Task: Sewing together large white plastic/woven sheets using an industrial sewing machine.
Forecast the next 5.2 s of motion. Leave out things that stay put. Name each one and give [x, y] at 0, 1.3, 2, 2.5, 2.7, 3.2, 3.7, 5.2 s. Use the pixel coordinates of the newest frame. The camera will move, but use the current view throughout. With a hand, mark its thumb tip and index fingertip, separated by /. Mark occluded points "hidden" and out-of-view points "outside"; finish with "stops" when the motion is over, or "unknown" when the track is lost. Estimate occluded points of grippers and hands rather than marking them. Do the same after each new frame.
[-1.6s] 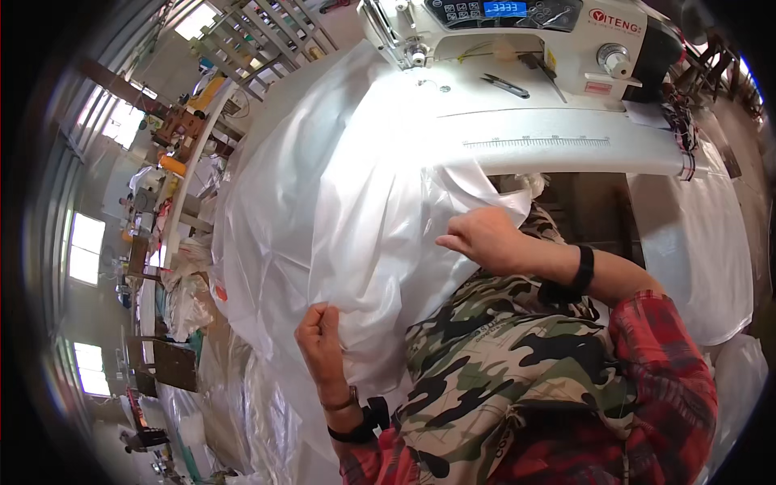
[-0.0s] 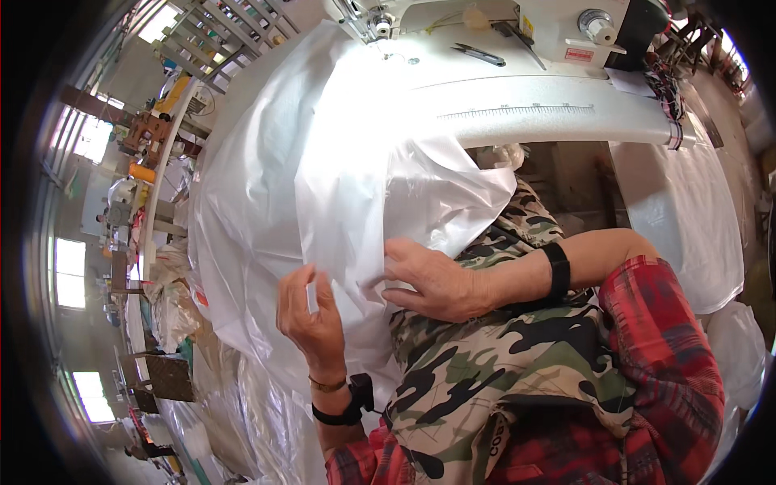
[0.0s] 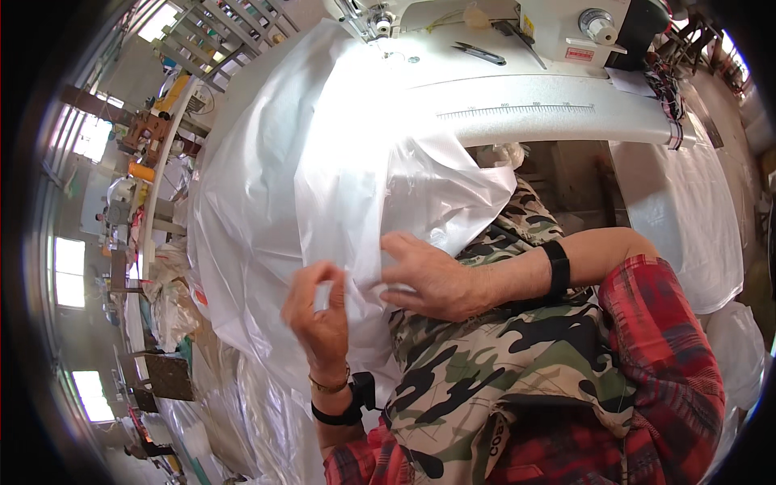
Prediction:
large white woven plastic sheeting: [321, 200] [315, 217] [318, 208] [306, 219] [303, 222] [308, 218] [285, 164] [285, 217]
left hand: [354, 275]/[344, 272] [399, 246]/[397, 251] [392, 243]/[395, 249] [389, 234]/[386, 247] [400, 235]/[398, 246] [385, 245]/[386, 252] [321, 228]/[321, 222] [369, 249]/[365, 242]
right hand: [387, 299]/[374, 289] [415, 246]/[422, 248] [483, 183]/[486, 168] [461, 257]/[462, 257] [429, 281]/[442, 285] [415, 332]/[416, 311] [331, 277]/[328, 268] [389, 165]/[388, 151]

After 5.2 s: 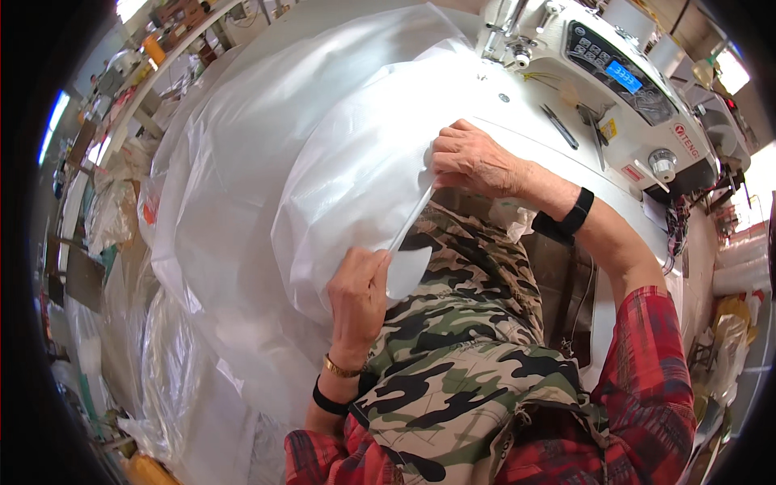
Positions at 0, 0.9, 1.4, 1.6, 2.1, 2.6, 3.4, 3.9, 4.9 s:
large white woven plastic sheeting: [303, 182] [352, 128] [339, 110] [333, 111] [341, 125] [329, 141] [339, 171] [346, 177] [369, 163]
left hand: [384, 259]/[383, 250] [423, 239]/[418, 243] [456, 148]/[446, 153] [460, 121]/[451, 124] [410, 238]/[390, 205] [290, 300]/[293, 293] [207, 312]/[200, 262] [193, 284]/[223, 249] [351, 257]/[362, 256]
right hand: [438, 183]/[445, 170] [452, 134]/[469, 119] [456, 133]/[466, 114] [464, 124]/[465, 112] [479, 130]/[478, 125] [482, 155]/[481, 145] [519, 263]/[496, 265] [373, 239]/[356, 227] [399, 267]/[407, 253]

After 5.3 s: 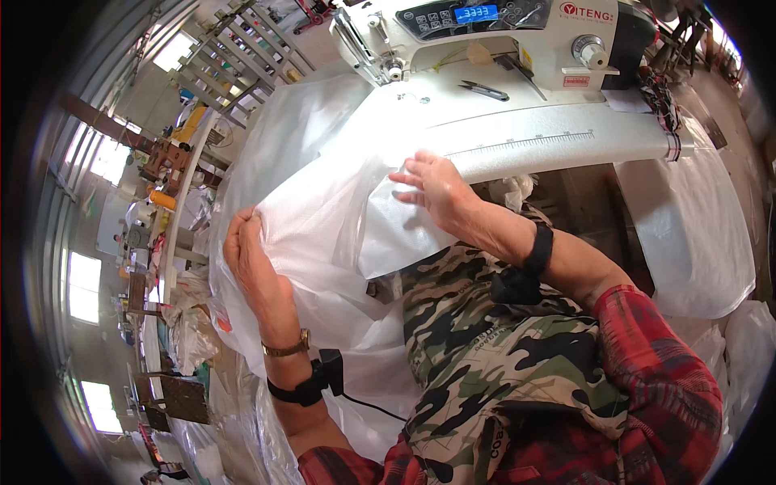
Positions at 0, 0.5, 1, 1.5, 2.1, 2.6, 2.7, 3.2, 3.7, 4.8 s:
large white woven plastic sheeting: [318, 218] [309, 224] [322, 231] [331, 236] [328, 245] [321, 264] [321, 265] [323, 275] [302, 228] [322, 275]
left hand: [250, 220]/[254, 211] [249, 210]/[254, 206] [392, 283]/[386, 290] [408, 293]/[411, 289] [409, 280]/[413, 285] [440, 271]/[436, 234] [443, 274]/[434, 232] [417, 229]/[425, 228] [381, 210]/[375, 215] [433, 257]/[430, 257]
right hand: [408, 164]/[406, 162] [396, 146]/[393, 153] [429, 328]/[436, 323] [420, 358]/[428, 345] [479, 271]/[496, 242] [448, 228]/[442, 220] [442, 232]/[435, 225] [442, 254]/[420, 245] [362, 260]/[357, 256] [435, 238]/[429, 239]

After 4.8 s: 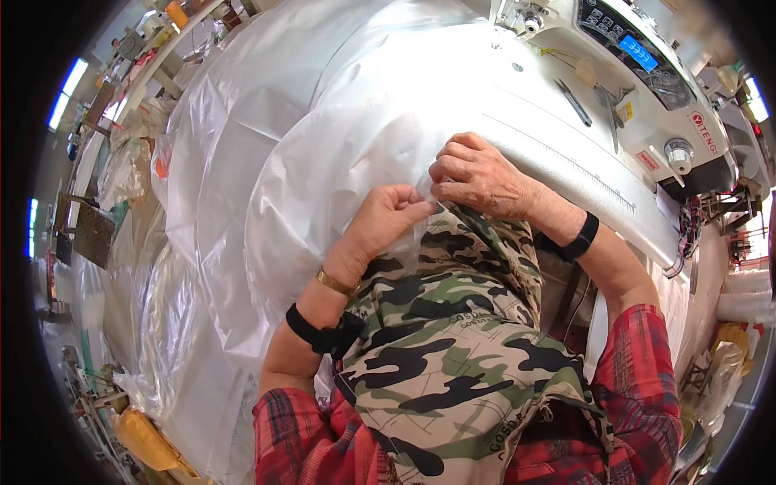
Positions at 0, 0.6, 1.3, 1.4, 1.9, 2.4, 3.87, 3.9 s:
large white woven plastic sheeting: [303, 164] [304, 171] [303, 160] [306, 151] [340, 92] [355, 76] [348, 75] [349, 74]
left hand: [434, 214]/[428, 211] [420, 200]/[429, 162] [424, 181]/[429, 163] [419, 183]/[425, 168] [428, 193]/[436, 186] [430, 175]/[428, 177] [461, 92]/[460, 92] [461, 91]/[461, 91]
right hand: [448, 196]/[442, 193] [447, 179]/[449, 170] [451, 143]/[462, 129] [453, 137]/[468, 118] [461, 97]/[474, 74] [457, 106]/[475, 82] [487, 87]/[482, 75] [487, 87]/[483, 75]

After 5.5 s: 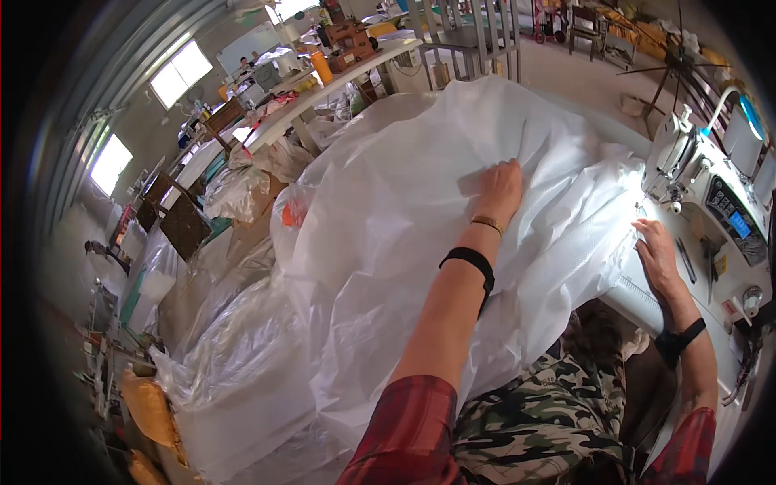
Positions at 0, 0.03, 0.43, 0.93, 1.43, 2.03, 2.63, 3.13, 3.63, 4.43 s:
large white woven plastic sheeting: [443, 230] [443, 230] [445, 263] [459, 259] [514, 264] [484, 262] [499, 261] [424, 259] [489, 286] [490, 280]
left hand: [519, 173]/[507, 168] [518, 175]/[509, 171] [423, 301]/[419, 299] [338, 240]/[325, 233] [512, 416]/[515, 405] [441, 351]/[428, 317] [278, 193]/[191, 110] [271, 200]/[262, 185] [567, 339]/[561, 310] [528, 276]/[512, 250]
right hand: [640, 243]/[637, 224] [639, 241]/[636, 225] [643, 226]/[643, 226] [591, 331]/[590, 319] [495, 266]/[485, 241] [532, 313]/[528, 308] [537, 351]/[501, 335] [539, 365]/[540, 379] [534, 367]/[523, 375] [552, 349]/[543, 360]

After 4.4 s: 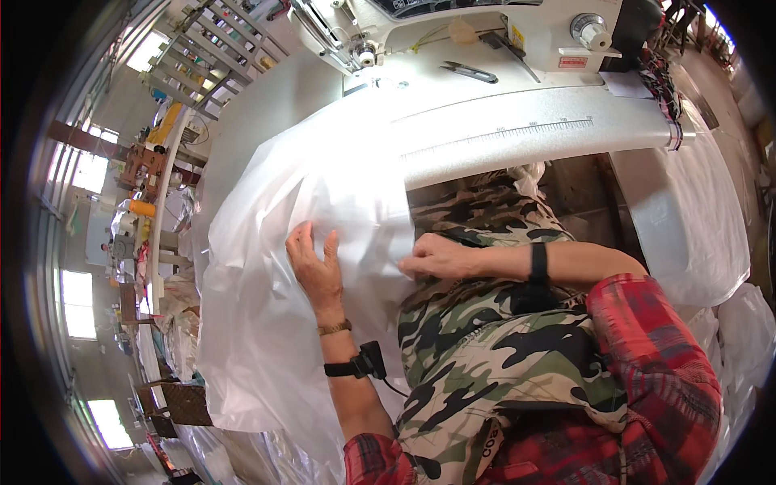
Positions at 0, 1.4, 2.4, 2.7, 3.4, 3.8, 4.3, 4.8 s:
left hand: [335, 231]/[310, 223] [343, 270]/[348, 267] [386, 243]/[388, 245] [382, 240]/[387, 245] [389, 237]/[395, 245] [363, 239]/[366, 238] [418, 232]/[417, 236] [418, 238]/[416, 243]
right hand: [403, 267]/[416, 276] [420, 257]/[419, 260] [396, 275]/[404, 277] [396, 281]/[413, 270] [402, 292]/[406, 280] [377, 248]/[372, 231] [467, 220]/[474, 209] [431, 284]/[440, 274]

